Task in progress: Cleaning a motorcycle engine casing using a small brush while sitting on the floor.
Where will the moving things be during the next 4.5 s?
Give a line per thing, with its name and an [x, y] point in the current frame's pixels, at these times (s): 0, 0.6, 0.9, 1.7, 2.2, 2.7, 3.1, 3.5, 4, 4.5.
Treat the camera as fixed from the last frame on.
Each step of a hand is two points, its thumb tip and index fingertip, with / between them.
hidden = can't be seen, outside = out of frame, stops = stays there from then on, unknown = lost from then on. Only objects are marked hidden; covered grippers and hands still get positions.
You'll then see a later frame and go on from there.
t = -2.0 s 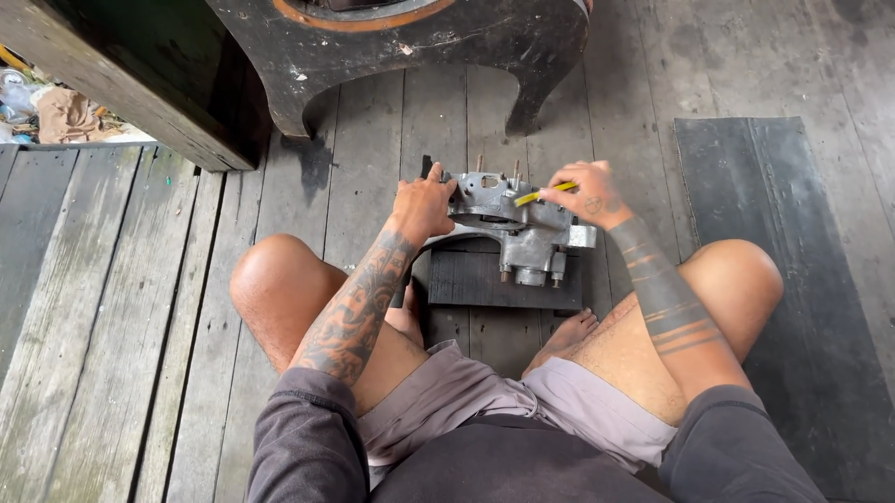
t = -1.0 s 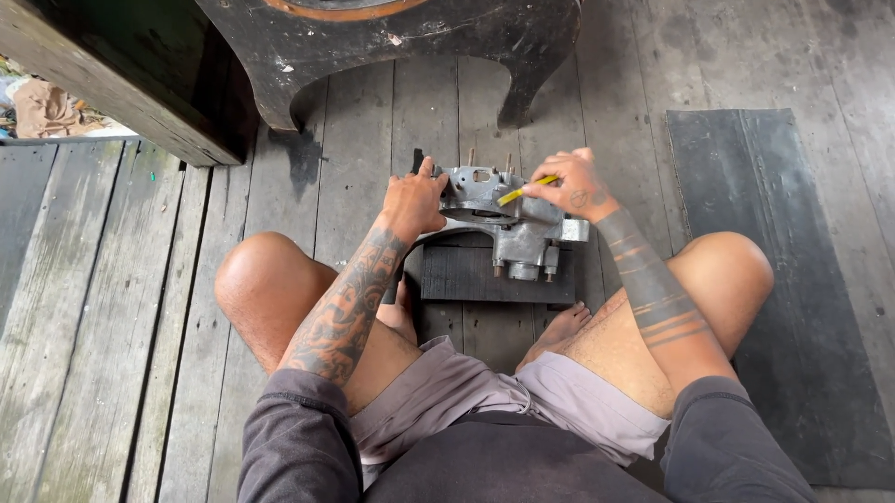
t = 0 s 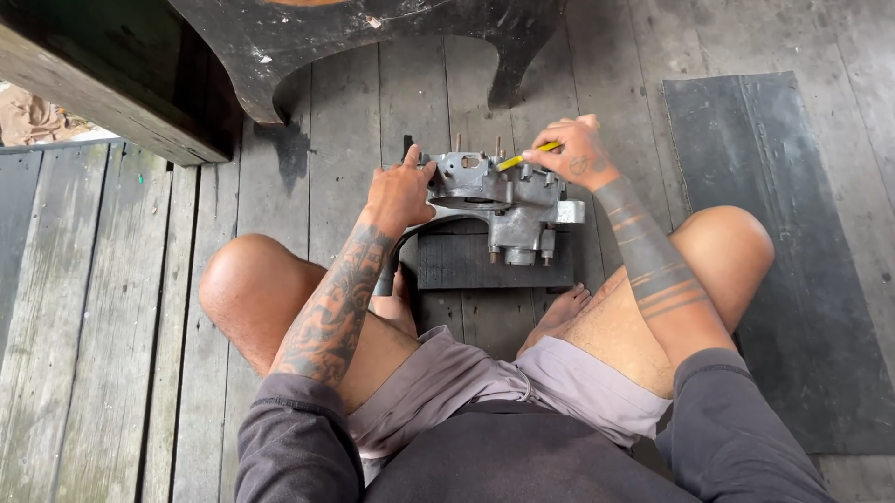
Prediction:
yellow cleaning brush: [540, 149] [522, 164] [542, 141] [534, 135] [540, 137] [538, 147] [539, 155] [551, 150] [552, 153] [543, 167]
right hand: [522, 153]/[536, 157] [498, 175]/[513, 170] [517, 152]/[529, 152] [505, 149]/[522, 144] [512, 150]/[527, 146] [510, 160]/[526, 157] [509, 170]/[524, 165] [525, 163]/[539, 158] [524, 165]/[539, 162] [516, 180]/[528, 176]

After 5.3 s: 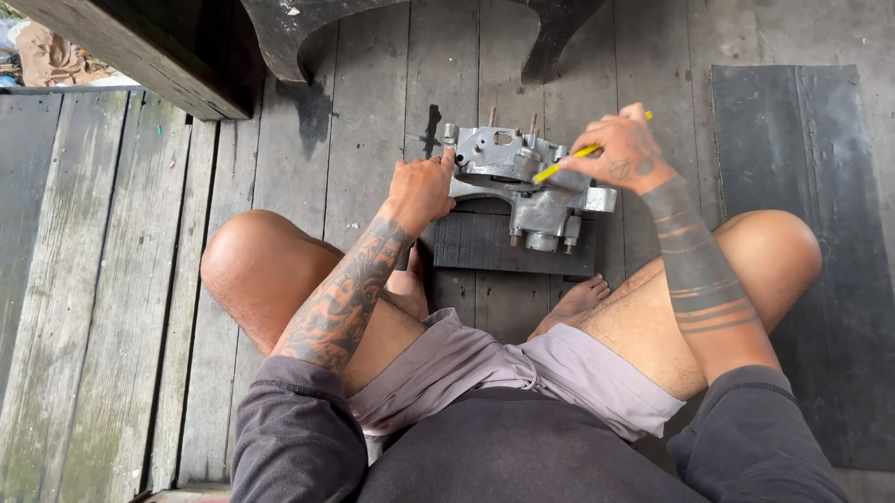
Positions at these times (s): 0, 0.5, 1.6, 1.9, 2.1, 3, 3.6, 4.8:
yellow cleaning brush: [592, 148] [583, 155] [616, 167] [605, 174] [632, 164] [633, 147] [613, 144] [638, 132]
right hand: [564, 162]/[575, 159] [555, 170]/[567, 166] [586, 177]/[599, 177] [574, 183]/[587, 184] [597, 169]/[614, 173] [594, 150]/[605, 148] [580, 142]/[590, 143] [594, 134]/[607, 136]

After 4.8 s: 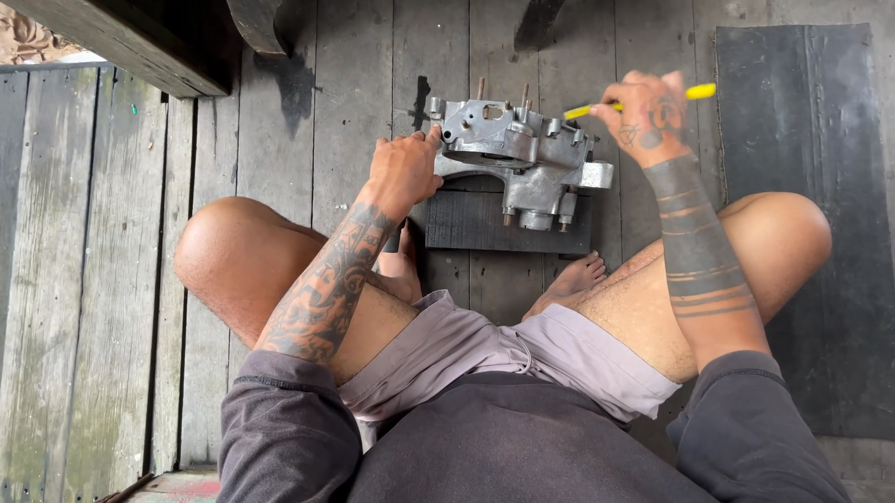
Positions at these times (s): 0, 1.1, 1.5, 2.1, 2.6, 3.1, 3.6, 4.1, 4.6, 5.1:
yellow cleaning brush: [638, 103] [621, 110] [638, 100] [638, 117] [648, 107] [645, 113] [656, 107] [621, 123] [623, 115] [619, 114]
right hand: [591, 105]/[605, 108] [581, 134]/[595, 129] [590, 117]/[605, 113] [595, 128]/[612, 128] [600, 116]/[617, 118] [601, 125]/[618, 125] [607, 127]/[627, 121] [583, 147]/[597, 141] [584, 139]/[595, 131] [583, 134]/[592, 127]

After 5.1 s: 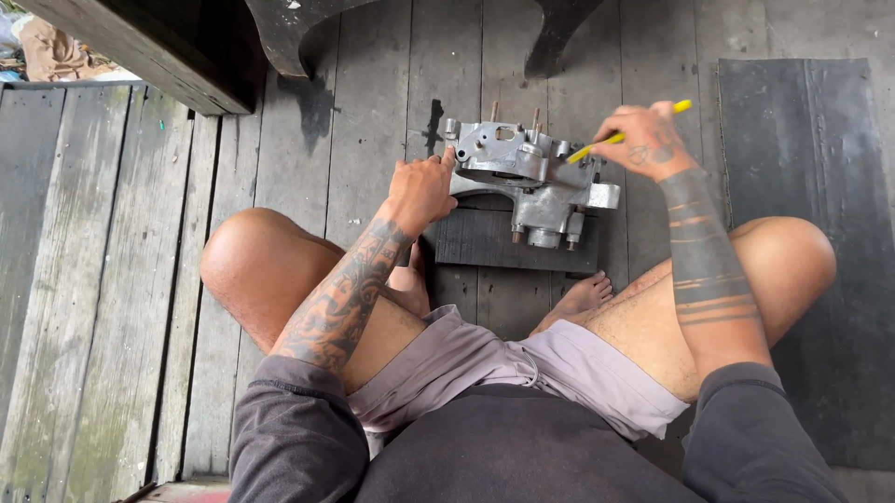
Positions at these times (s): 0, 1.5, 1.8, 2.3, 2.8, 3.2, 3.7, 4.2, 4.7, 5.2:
yellow cleaning brush: [628, 133] [658, 110] [626, 117] [647, 102] [622, 120] [615, 129] [593, 126] [598, 119] [600, 117] [594, 135]
right hand: [593, 151]/[602, 145] [618, 123]/[624, 120] [589, 132]/[594, 128] [605, 108]/[610, 107] [581, 131]/[586, 129] [583, 124]/[589, 123] [559, 120]/[564, 123] [566, 111]/[574, 113] [564, 114]/[573, 115] [558, 139]/[563, 139]

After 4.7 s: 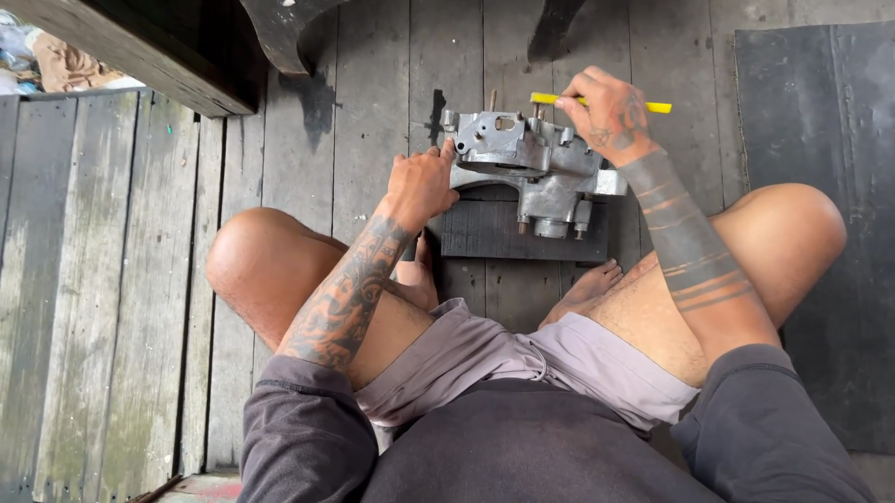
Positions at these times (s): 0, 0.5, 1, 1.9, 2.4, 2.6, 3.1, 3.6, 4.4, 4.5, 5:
yellow cleaning brush: [600, 103] [594, 123] [585, 135] [553, 141] [524, 134] [546, 140] [521, 147] [533, 157] [485, 210] [465, 196] [469, 174]
left hand: [451, 195]/[444, 137] [450, 195]/[445, 138] [454, 196]/[444, 143] [454, 200]/[446, 148] [458, 217]/[455, 194] [458, 215]/[458, 188] [436, 203]/[437, 197] [441, 214]/[435, 211] [481, 248]/[488, 244] [462, 230]/[458, 208] [466, 206]/[460, 169]
right hand: [562, 102]/[572, 103] [556, 129]/[562, 129] [550, 141]/[554, 143] [511, 152]/[521, 150] [484, 134]/[491, 138] [503, 146]/[512, 145] [480, 151]/[497, 159] [508, 157]/[501, 154] [497, 232]/[509, 213] [516, 233]/[529, 213] [540, 238]/[549, 214]

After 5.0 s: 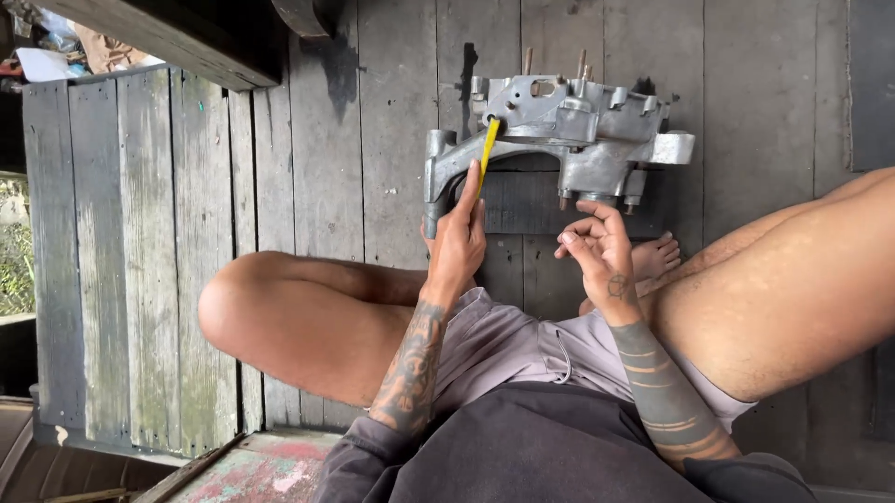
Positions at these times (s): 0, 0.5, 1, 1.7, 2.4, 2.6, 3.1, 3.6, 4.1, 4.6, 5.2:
left hand: [480, 206]/[471, 163] [484, 214]/[475, 175] [490, 210]/[480, 164] [487, 210]/[478, 167] [486, 210]/[480, 165] [486, 217]/[478, 171] [485, 216]/[476, 172] [484, 219]/[474, 170] [480, 212]/[472, 166] [488, 206]/[478, 159] [488, 194]/[480, 148]
right hand: [569, 235]/[581, 203] [559, 239]/[566, 207] [548, 246]/[553, 216] [544, 247]/[549, 219] [535, 255]/[538, 229] [536, 254]/[538, 230] [532, 258]/[532, 233] stops

